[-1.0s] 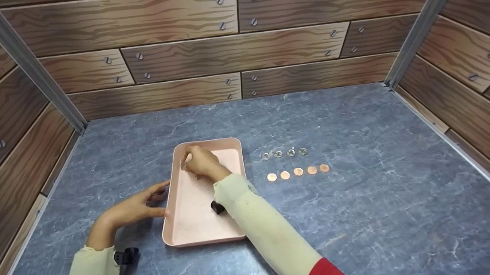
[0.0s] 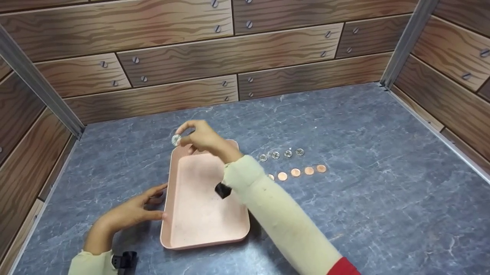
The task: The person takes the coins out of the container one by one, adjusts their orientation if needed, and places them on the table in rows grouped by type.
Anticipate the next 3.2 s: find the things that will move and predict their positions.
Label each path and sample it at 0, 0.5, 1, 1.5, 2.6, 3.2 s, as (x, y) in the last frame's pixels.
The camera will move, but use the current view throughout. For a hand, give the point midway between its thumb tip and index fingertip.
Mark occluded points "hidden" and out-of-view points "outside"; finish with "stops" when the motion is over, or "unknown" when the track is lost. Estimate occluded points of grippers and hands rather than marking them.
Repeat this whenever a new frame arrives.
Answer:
silver coin: (176, 140) (198, 125) (242, 132) (291, 136) (315, 149) (313, 149)
right hand: (187, 144) (207, 128) (249, 136) (297, 140) (321, 152) (319, 152)

